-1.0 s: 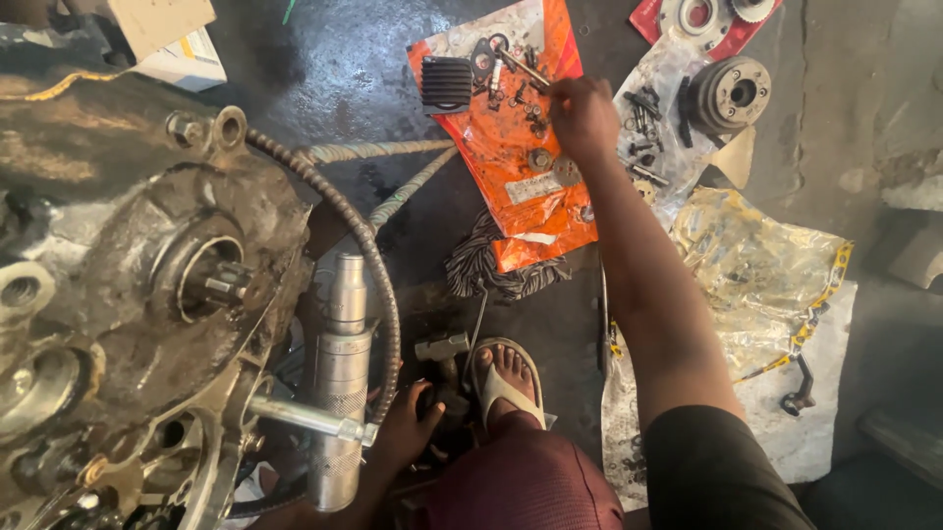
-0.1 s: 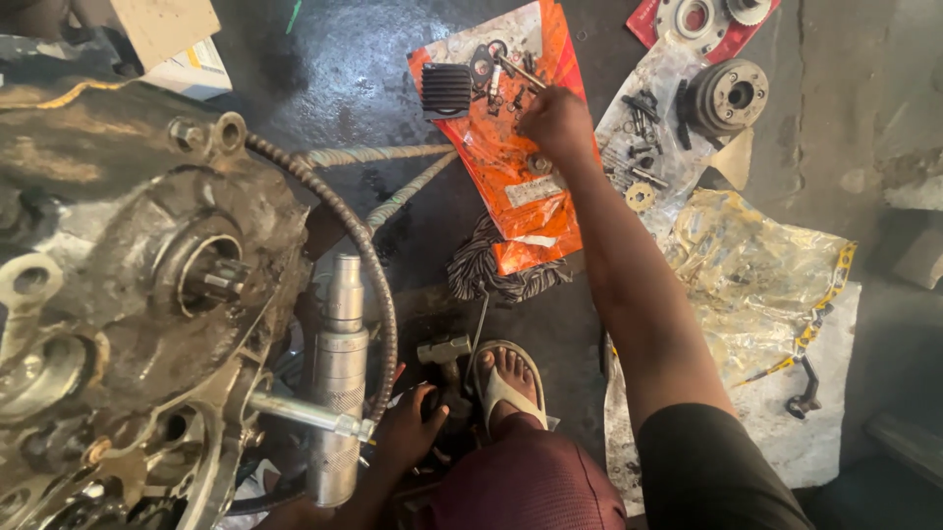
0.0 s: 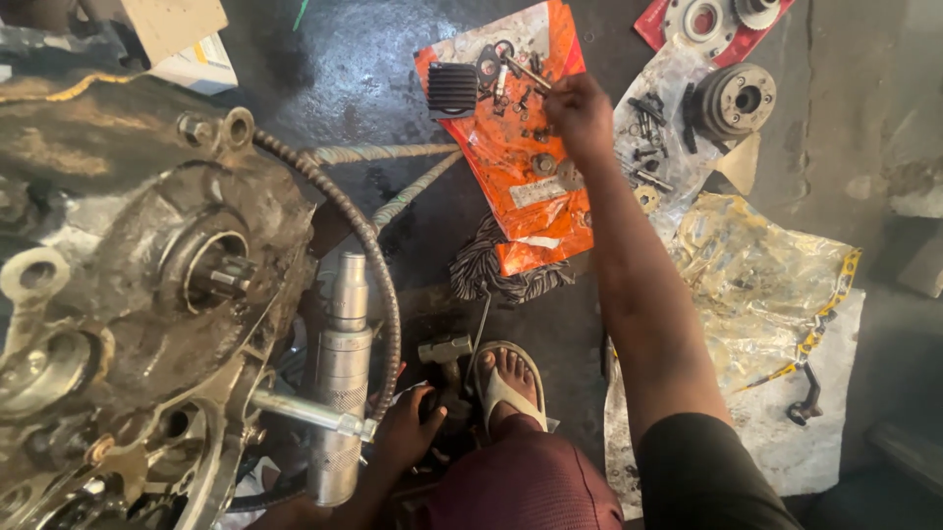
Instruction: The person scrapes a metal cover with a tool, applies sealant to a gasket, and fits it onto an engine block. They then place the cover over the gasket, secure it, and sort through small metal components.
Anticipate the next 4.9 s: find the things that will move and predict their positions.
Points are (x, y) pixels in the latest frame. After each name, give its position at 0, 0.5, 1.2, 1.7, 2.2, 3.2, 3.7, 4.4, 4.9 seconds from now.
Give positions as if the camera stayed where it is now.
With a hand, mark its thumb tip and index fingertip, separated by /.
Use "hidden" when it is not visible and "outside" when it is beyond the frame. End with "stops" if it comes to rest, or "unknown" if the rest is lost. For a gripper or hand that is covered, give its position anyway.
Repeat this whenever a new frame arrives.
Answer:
small metal nuts: (539, 132) hidden hidden hidden (561, 131) (582, 140) hidden hidden (553, 139)
right hand: (553, 100)/(553, 100) (520, 111)/(527, 108) (530, 108)/(531, 103) (508, 114)/(509, 105) (556, 102)/(550, 96) (593, 117)/(587, 124) (535, 125)/(532, 120) (527, 144)/(525, 130) (561, 119)/(544, 121)

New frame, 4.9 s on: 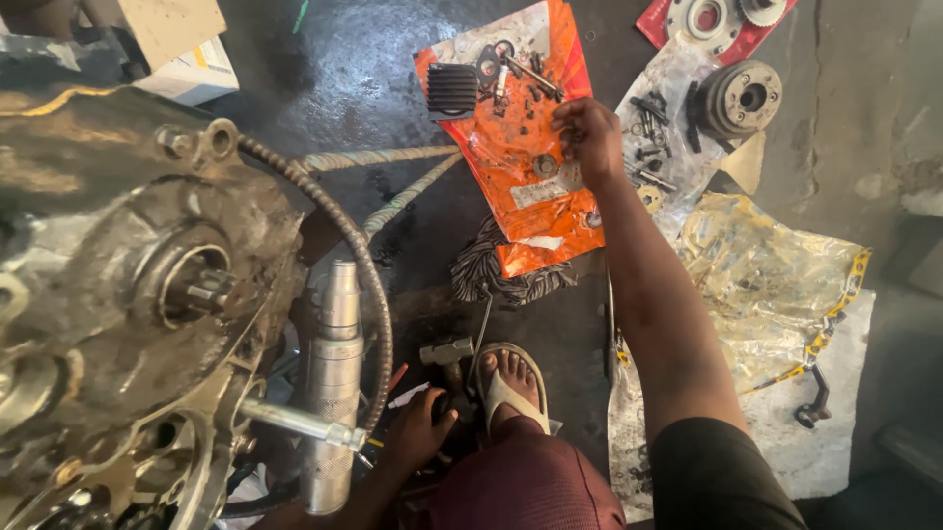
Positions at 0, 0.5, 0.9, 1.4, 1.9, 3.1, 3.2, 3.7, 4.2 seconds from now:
small metal nuts: (569, 135) (569, 153) (569, 173) (570, 211) hidden outside hidden hidden hidden
left hand: (455, 412)/(441, 391) (457, 412)/(442, 389) (451, 414)/(437, 391) (389, 437)/(359, 404) outside outside outside outside outside
right hand: (577, 115)/(560, 117) (538, 109)/(541, 106) (523, 138)/(528, 125) (607, 180)/(563, 179) outside outside outside outside outside

